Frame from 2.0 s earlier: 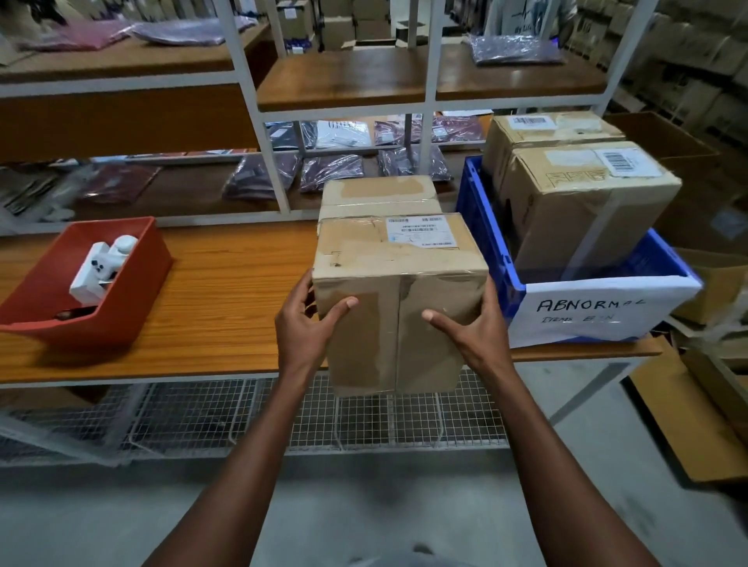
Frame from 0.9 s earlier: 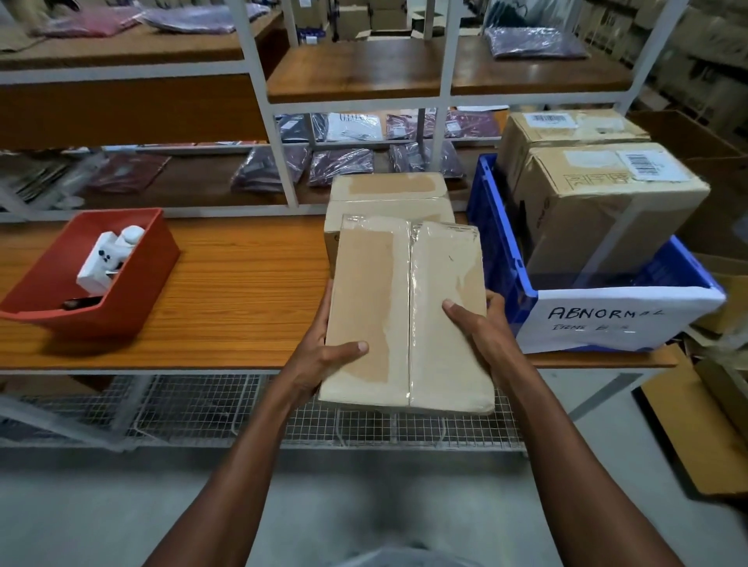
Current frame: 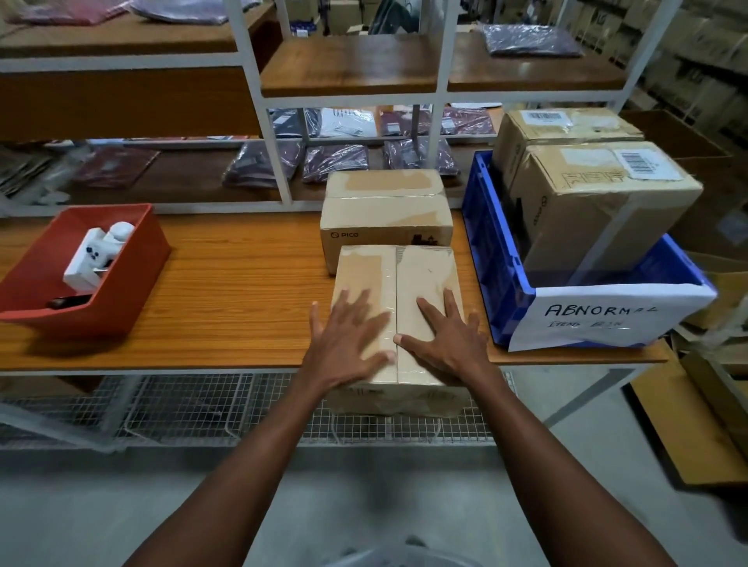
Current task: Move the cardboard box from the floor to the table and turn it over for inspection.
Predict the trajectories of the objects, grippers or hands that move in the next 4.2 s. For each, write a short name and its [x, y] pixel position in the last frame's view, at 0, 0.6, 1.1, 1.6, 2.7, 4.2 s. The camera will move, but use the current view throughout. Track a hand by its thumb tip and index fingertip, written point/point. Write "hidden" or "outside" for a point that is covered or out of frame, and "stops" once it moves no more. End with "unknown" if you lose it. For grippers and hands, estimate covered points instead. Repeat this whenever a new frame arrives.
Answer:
taped brown PICO cardboard box: [396, 325] [397, 320] [396, 324] [389, 318] [399, 266] [412, 315]
left hand: [397, 353]/[389, 303] [402, 389]/[390, 324] [374, 395]/[359, 332] [387, 358]/[301, 285] [405, 281]/[368, 212] [383, 282]/[318, 237]
right hand: [397, 336]/[421, 297] [407, 391]/[400, 332] [409, 399]/[418, 344] [414, 321]/[444, 285] [410, 309]/[422, 227] [422, 276]/[469, 214]

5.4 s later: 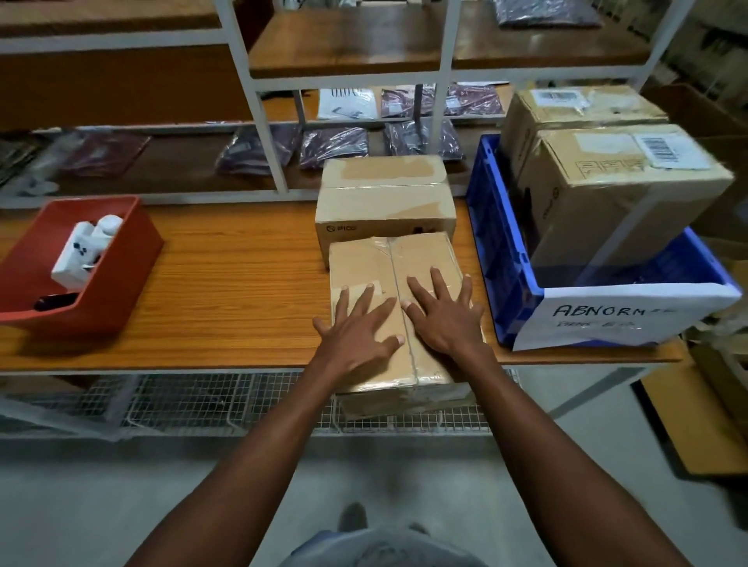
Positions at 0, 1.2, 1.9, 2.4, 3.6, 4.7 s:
taped brown PICO cardboard box: [400, 320] [400, 315] [392, 313] [399, 290] [396, 267] [397, 311]
left hand: [403, 334]/[393, 293] [396, 388]/[387, 315] [376, 331]/[310, 274] [395, 344]/[358, 247] [359, 286]/[338, 231] [362, 280]/[316, 235]
right hand: [405, 302]/[411, 274] [411, 393]/[416, 318] [420, 334]/[446, 291] [431, 248]/[477, 244] [429, 277]/[453, 237] [434, 254]/[497, 210]

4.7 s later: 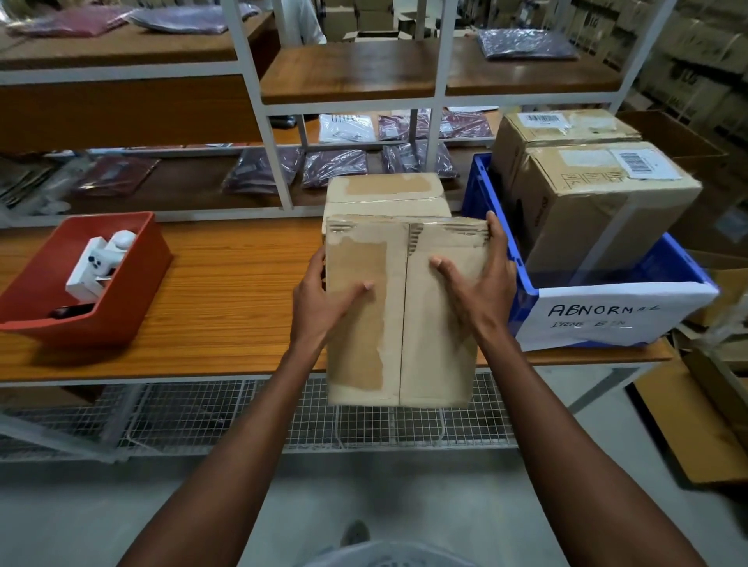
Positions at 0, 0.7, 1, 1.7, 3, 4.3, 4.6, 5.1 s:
taped brown PICO cardboard box: [404, 309] [398, 295] [400, 317] [400, 325] [401, 303] [403, 310] [402, 309] [392, 312]
left hand: [372, 280]/[328, 241] [377, 323]/[339, 286] [374, 330]/[351, 303] [332, 325]/[358, 348] [393, 311]/[341, 291] [407, 322]/[348, 273] [431, 382]/[386, 300] [369, 263]/[325, 227]
right hand: [438, 256]/[493, 215] [405, 292]/[449, 242] [408, 306]/[442, 270] [409, 303]/[435, 286] [429, 279]/[420, 270] [412, 291]/[439, 265] [412, 285]/[439, 265] [406, 274]/[430, 220]

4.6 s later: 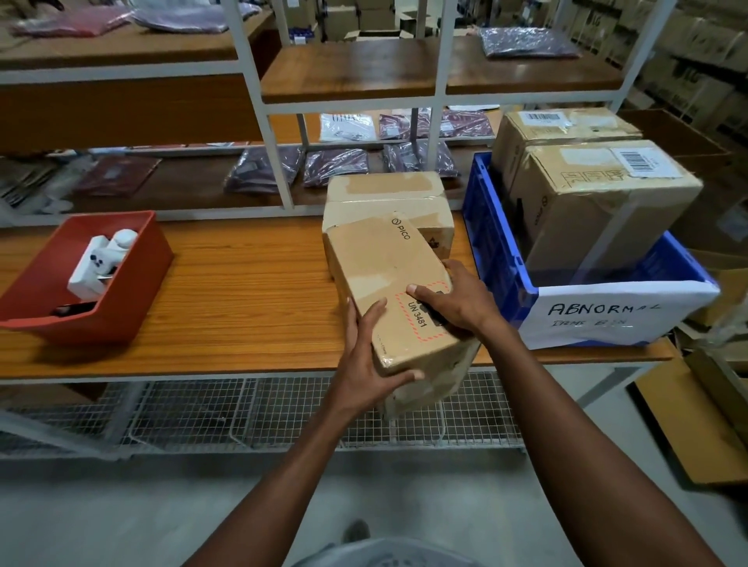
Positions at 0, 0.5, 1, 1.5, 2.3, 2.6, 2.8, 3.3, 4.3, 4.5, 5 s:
taped brown PICO cardboard box: [401, 307] [391, 310] [421, 289] [401, 255] [400, 272] [414, 280] [410, 295] [403, 275] [396, 270] [403, 253] [394, 240]
left hand: [429, 380]/[385, 299] [367, 261]/[324, 225] [397, 284]/[349, 229] [371, 240]/[350, 238] [390, 287]/[343, 247] [389, 294]/[340, 242] [407, 325]/[360, 261] [386, 279]/[359, 263] [393, 324]/[360, 286] [400, 336]/[346, 273] [381, 317]/[320, 244]
right hand: [411, 284]/[439, 264] [404, 272]/[429, 219] [438, 214]/[467, 204] [422, 276]/[436, 245] [414, 284]/[433, 242] [426, 264]/[453, 240] [432, 233]/[451, 228] [410, 308]/[450, 255] [411, 341]/[431, 295] [420, 316]/[436, 283] [434, 259]/[429, 233]

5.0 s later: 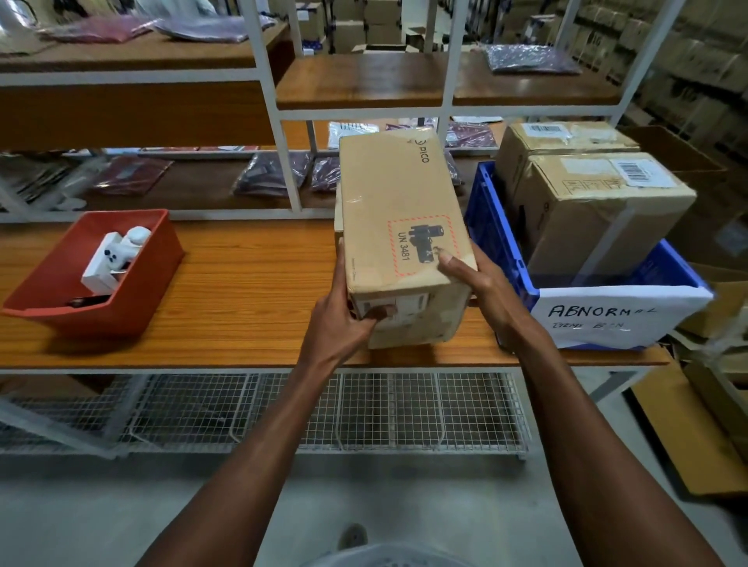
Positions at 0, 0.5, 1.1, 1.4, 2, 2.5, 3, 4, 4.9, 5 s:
taped brown PICO cardboard box: [404, 237] [412, 262] [417, 287] [414, 296] [424, 298] [428, 284] [423, 286] [392, 292] [398, 315] [399, 315]
left hand: [390, 311]/[334, 240] [370, 300]/[370, 289] [351, 314]/[369, 315] [327, 300]/[356, 296] [377, 318]/[355, 253] [364, 276]/[359, 236] [344, 244]/[366, 252] [406, 336]/[350, 296] [344, 306]/[311, 274] [344, 314]/[310, 286]
right hand: [443, 254]/[438, 232] [421, 260]/[443, 216] [396, 317]/[414, 251] [418, 282]/[440, 226] [446, 277]/[455, 227] [468, 235]/[478, 240] [466, 248]/[469, 241] [438, 267]/[459, 270] [472, 287]/[487, 276] [473, 289]/[476, 279]

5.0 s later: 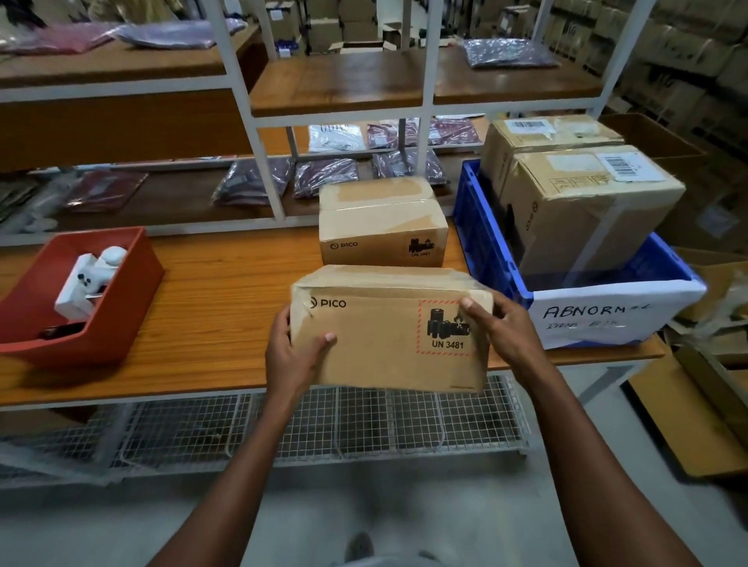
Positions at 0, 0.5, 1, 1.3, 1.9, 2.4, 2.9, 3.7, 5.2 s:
taped brown PICO cardboard box: [390, 330] [397, 315] [399, 302] [398, 298] [397, 294] [390, 291] [389, 292] [392, 292] hidden
left hand: [333, 332]/[296, 304] [337, 352]/[314, 329] [337, 333]/[324, 315] [336, 328]/[321, 310] [331, 323]/[321, 306] [323, 318]/[315, 301] [324, 318]/[314, 302] [343, 311]/[345, 297] outside
right hand: [465, 298]/[468, 286] [463, 320]/[468, 302] [462, 306]/[476, 299] [460, 303]/[473, 296] [455, 300]/[470, 292] [446, 301]/[463, 292] [448, 300]/[454, 292] [471, 310]/[477, 294] outside

